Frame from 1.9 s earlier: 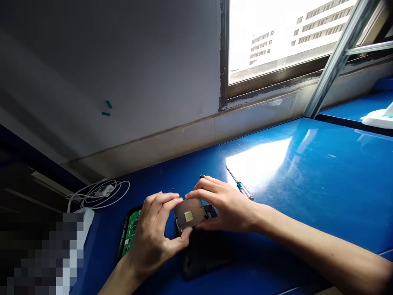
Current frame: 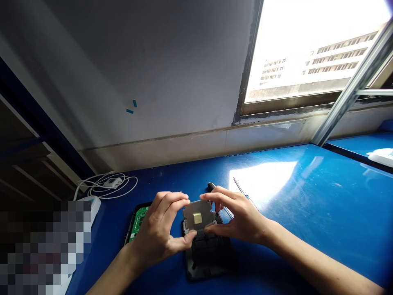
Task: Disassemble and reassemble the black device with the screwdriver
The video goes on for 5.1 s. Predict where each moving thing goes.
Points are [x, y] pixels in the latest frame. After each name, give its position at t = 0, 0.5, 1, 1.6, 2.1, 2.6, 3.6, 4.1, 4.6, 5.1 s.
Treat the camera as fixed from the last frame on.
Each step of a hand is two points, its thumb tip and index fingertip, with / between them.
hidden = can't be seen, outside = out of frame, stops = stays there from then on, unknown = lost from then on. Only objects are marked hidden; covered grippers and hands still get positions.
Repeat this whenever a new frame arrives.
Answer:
metal plate with yellow pad: [198, 216] [201, 217] [196, 217] [199, 223] [203, 223] [198, 217] [198, 209] stops
left hand: [191, 222]/[191, 204] [193, 223]/[195, 205] [193, 222]/[194, 204] [200, 226]/[199, 208] [209, 237]/[200, 206] [199, 231]/[193, 204] [192, 221]/[189, 197] [193, 219]/[190, 197] [192, 221]/[190, 196] [189, 220]/[191, 199]
right hand: [205, 227]/[202, 199] [206, 228]/[200, 201] [205, 222]/[199, 200] [203, 233]/[197, 208] [201, 240]/[192, 199] [201, 229]/[196, 199] [205, 220]/[201, 193] [205, 220]/[201, 193] [205, 220]/[200, 193] [203, 226]/[199, 196]

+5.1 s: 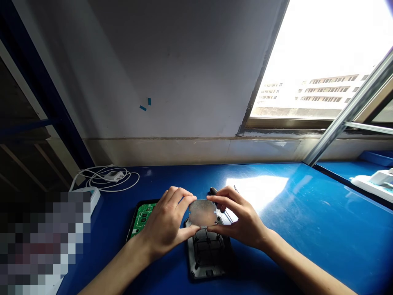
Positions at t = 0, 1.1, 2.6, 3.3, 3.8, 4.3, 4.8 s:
metal plate with yellow pad: [203, 213] [202, 217] [208, 225] [214, 233] [208, 228] [205, 226] [204, 224]
left hand: [192, 222]/[198, 201] [192, 225]/[199, 204] [211, 244]/[211, 208] [218, 257]/[217, 214] [222, 251]/[209, 212] [221, 249]/[207, 210] [221, 246]/[205, 209]
right hand: [209, 228]/[207, 199] [208, 234]/[206, 202] [201, 255]/[199, 209] [201, 250]/[204, 218] [205, 256]/[201, 210] [203, 248]/[200, 208] [203, 247]/[199, 209]

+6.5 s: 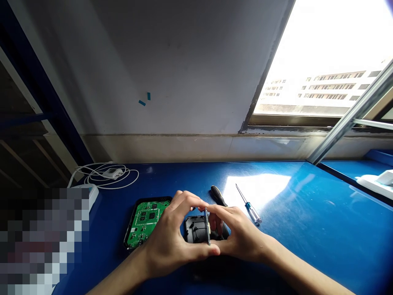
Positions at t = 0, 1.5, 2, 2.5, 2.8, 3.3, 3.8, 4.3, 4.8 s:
left hand: [218, 252]/[207, 212] [219, 250]/[208, 213] [222, 259]/[210, 215] [221, 255]/[211, 213] [220, 255]/[211, 212] [211, 247]/[213, 211] [212, 248]/[216, 208] [213, 252]/[216, 212] [213, 251]/[218, 212]
right hand: [202, 249]/[197, 210] [203, 252]/[198, 213] [203, 249]/[200, 212] [200, 248]/[199, 210] [201, 246]/[201, 211] [202, 240]/[199, 210] [201, 239]/[203, 215] stops

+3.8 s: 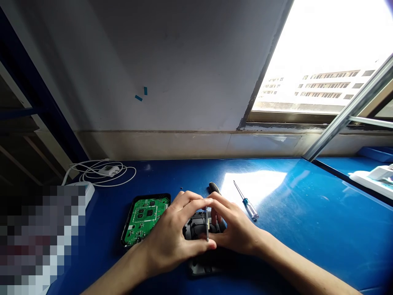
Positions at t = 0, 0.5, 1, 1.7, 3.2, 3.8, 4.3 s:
right hand: [200, 235]/[201, 211] [200, 237]/[201, 212] [200, 238]/[201, 212] [200, 240]/[202, 215] stops

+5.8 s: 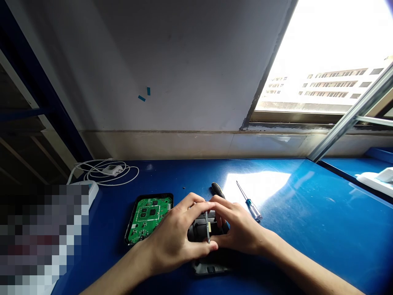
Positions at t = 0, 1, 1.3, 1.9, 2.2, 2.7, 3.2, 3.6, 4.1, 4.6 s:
metal plate with yellow pad: [208, 227] [210, 214] [209, 219] [211, 234] [209, 236] [209, 236] [210, 242] [211, 244] [210, 243] [206, 235]
black and yellow screwdriver: [219, 192] [219, 192] [219, 192] [219, 192] [219, 192] [228, 198] [240, 189] [239, 183] [237, 184] [238, 190]
small black screw: hidden hidden hidden [202, 208] [202, 208] [202, 208] [202, 208] [202, 208] [207, 206] [215, 221]
left hand: [211, 245]/[219, 212] [202, 227]/[205, 200] [203, 232]/[204, 208] [207, 247]/[205, 228] [207, 250]/[202, 229] [208, 247]/[206, 226] [206, 256]/[205, 239] [205, 256]/[204, 239] [206, 255]/[204, 237] [201, 246]/[201, 230]
right hand: [203, 243]/[205, 216] [211, 233]/[210, 201] [214, 239]/[209, 206] [219, 197]/[216, 196] [220, 186]/[222, 184] [223, 195]/[218, 181] [227, 183]/[226, 173] [237, 175]/[243, 167] stops

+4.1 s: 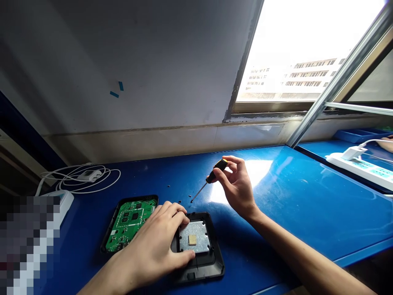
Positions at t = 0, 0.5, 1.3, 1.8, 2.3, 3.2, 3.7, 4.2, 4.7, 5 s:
metal plate with yellow pad: [193, 238] [189, 231] stops
black and yellow screwdriver: [211, 178] [213, 183] [212, 184] [212, 184] [212, 185] [208, 195] stops
small black screw: [191, 202] [200, 215] [199, 216] stops
left hand: [189, 251]/[187, 233] [185, 243]/[185, 227] [187, 242]/[184, 226] [186, 243]/[185, 226] stops
right hand: [216, 168]/[223, 160] [218, 166]/[221, 160] [216, 167]/[219, 162] [216, 168]/[220, 162] [218, 172]/[221, 161] [219, 187]/[216, 172] [218, 187]/[212, 170] [223, 184]/[214, 166] [221, 185]/[216, 163] [223, 187]/[212, 170]

